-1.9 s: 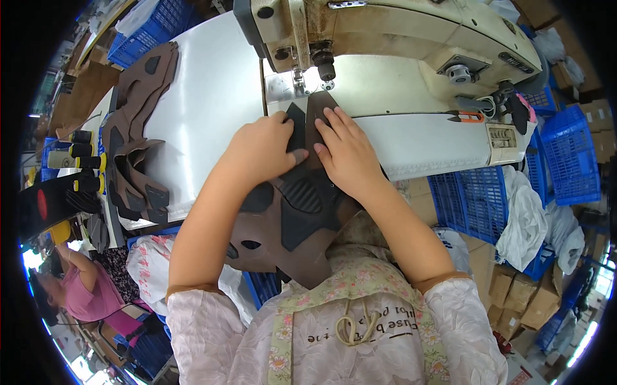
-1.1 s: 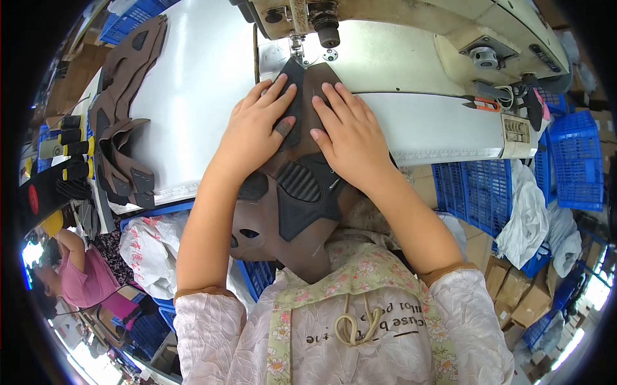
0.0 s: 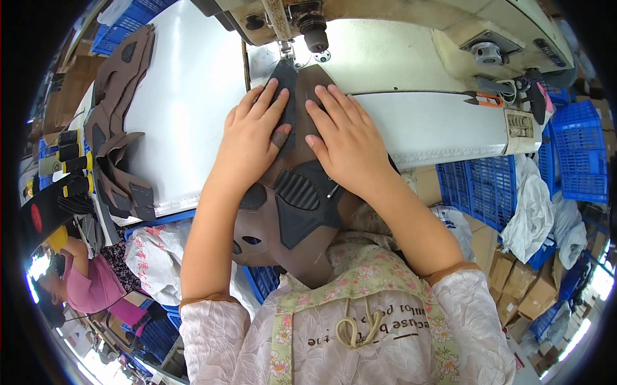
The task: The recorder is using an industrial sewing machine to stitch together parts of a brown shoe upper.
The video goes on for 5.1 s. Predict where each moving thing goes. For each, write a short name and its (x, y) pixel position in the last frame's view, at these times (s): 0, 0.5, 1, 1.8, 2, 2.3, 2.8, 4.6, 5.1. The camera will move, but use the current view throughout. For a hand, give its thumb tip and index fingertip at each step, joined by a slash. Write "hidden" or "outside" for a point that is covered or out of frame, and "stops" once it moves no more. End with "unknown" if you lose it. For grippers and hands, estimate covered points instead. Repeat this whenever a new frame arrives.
brown shoe upper with black patches: (297, 190) (298, 174) (299, 167) (298, 168) (299, 168) (298, 168) (298, 169) (302, 159) (307, 147)
left hand: (284, 126)/(285, 91) (279, 107)/(279, 75) (280, 102)/(279, 70) (276, 101)/(276, 64) (279, 102)/(277, 62) (277, 102)/(279, 52) (277, 100)/(279, 52) (290, 112)/(284, 85) (296, 104)/(287, 81)
right hand: (312, 136)/(315, 104) (310, 116)/(310, 85) (310, 109)/(310, 79) stops

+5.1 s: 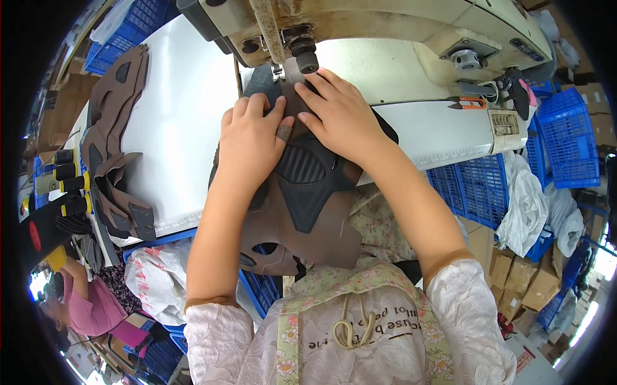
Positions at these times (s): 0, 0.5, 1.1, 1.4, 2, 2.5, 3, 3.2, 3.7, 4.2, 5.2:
brown shoe upper with black patches: (302, 165) (302, 165) (298, 149) (294, 141) (286, 126) (287, 120) (272, 119) (281, 100) (296, 97) (289, 97) (289, 97)
flat black leather pieces: (521, 99) (521, 99) (521, 99) (521, 99) (521, 99) (521, 99) (521, 99) (521, 99) (521, 99) (521, 99) (546, 127)
left hand: (289, 124)/(279, 102) (285, 142)/(276, 119) (282, 126)/(272, 110) (277, 117)/(270, 103) (272, 100)/(266, 85) (266, 94)/(265, 82) (251, 95)/(251, 83) (238, 90)/(238, 78) (258, 95)/(265, 86) (393, 144)/(436, 108) (408, 168)/(442, 131)
right hand: (302, 118)/(302, 86) (305, 148)/(310, 99) (299, 128)/(304, 84) (299, 117)/(302, 75) (294, 101)/(299, 63) (291, 96)/(297, 60) (305, 110)/(309, 81) (349, 117)/(351, 98) (370, 128)/(369, 126) (499, 151)/(500, 148) (537, 132)/(543, 127)

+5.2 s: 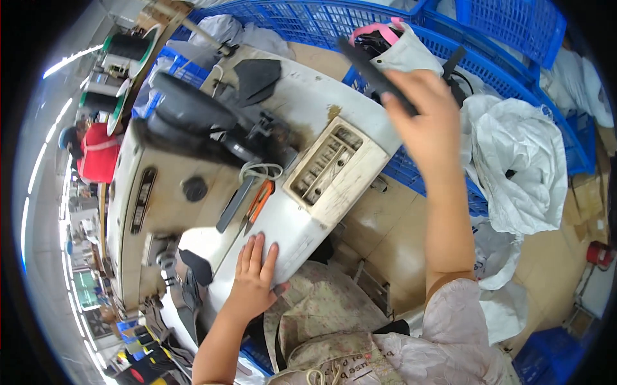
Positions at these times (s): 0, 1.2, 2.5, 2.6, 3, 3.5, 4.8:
brown shoe upper with black patches: (191, 294) (191, 294) (191, 294) (191, 294) (191, 294) (207, 288) (216, 272)
flat black leather pieces: (378, 79) (322, 107) (343, 104) (340, 103) (331, 106) (314, 129) (314, 129)
left hand: (283, 287)/(275, 245) (299, 277)/(285, 238) (300, 281)/(285, 251) (300, 281)/(284, 253) (292, 293)/(279, 265) (198, 327)/(185, 318) (190, 301)/(187, 288)
right hand: (389, 96)/(391, 75) (343, 70)/(346, 63) (360, 96)/(360, 73) (354, 100)/(358, 76) (348, 107)/(349, 80) (204, 326)/(198, 312) (205, 312)/(201, 308)

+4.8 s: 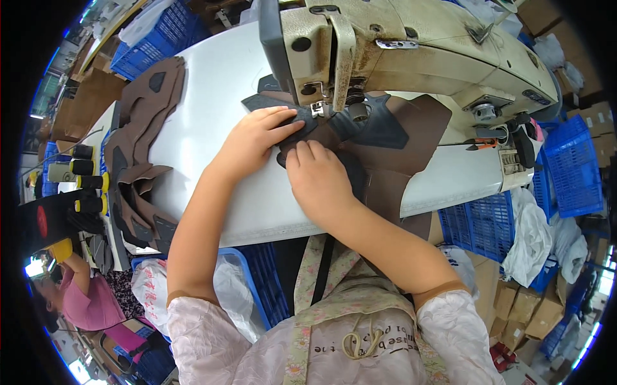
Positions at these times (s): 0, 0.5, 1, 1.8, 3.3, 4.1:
brown shoe upper with black patches: (362, 140) (371, 147) (369, 144) (361, 149) (363, 151) (371, 149)
right hand: (298, 172)/(296, 161) (305, 180)/(302, 162) (302, 168)/(302, 153) (489, 164)/(472, 151) (408, 181)/(415, 162) (312, 183)/(309, 156)

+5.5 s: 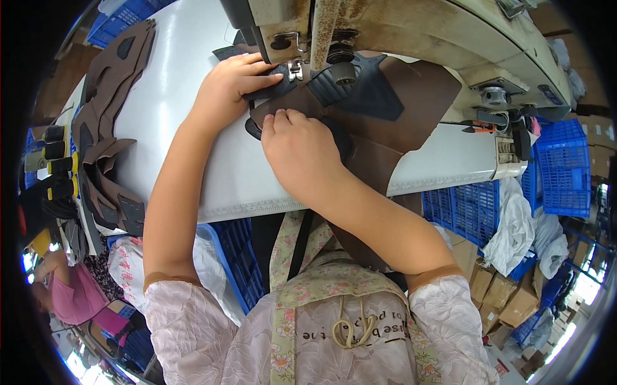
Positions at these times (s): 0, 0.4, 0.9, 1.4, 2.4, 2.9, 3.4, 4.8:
brown shoe upper with black patches: (357, 116) (355, 111) (355, 110) (350, 105) (342, 107) (339, 117) (360, 126) (346, 85)
left hand: (244, 91)/(280, 74) (249, 82)/(278, 67) (252, 80)/(277, 67) (249, 78)/(278, 64) (235, 83)/(260, 67) (236, 80)/(264, 66) (251, 77)/(275, 65) (264, 109)/(278, 79)
right hand: (274, 135)/(278, 130) (275, 135)/(277, 130) (275, 137)/(277, 132) (270, 131)/(273, 125) (263, 136)/(266, 114) (315, 277)/(308, 259) (435, 256)/(435, 232) (378, 132)/(406, 105)

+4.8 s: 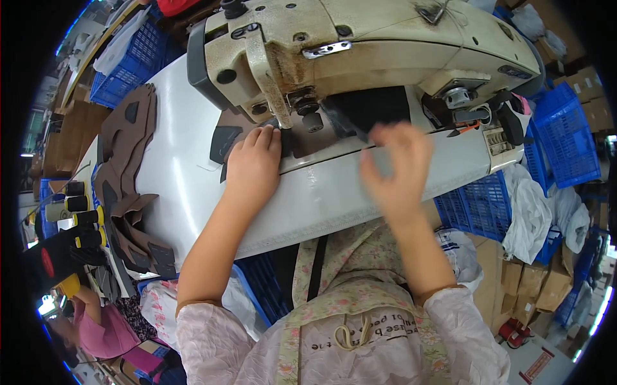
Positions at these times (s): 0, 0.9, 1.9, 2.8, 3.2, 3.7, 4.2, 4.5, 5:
brown shoe upper with black patches: (333, 120) (330, 119) (332, 119) (337, 116) (338, 111) (336, 111) (333, 109) stops
left hand: (266, 156)/(273, 127) (269, 164)/(287, 135) (277, 159)/(286, 133) (274, 165)/(282, 140) (271, 163)/(282, 137) (270, 163)/(277, 143) (261, 160)/(272, 137) (264, 160)/(275, 143) (270, 148)/(272, 138)
right hand: (365, 158)/(381, 129) (318, 152)/(300, 142) (326, 150)/(301, 142) (321, 147)/(302, 139) (327, 143)/(306, 139) (315, 144)/(313, 135) (306, 133)/(311, 122) (310, 133)/(314, 123) (304, 124)/(308, 117)

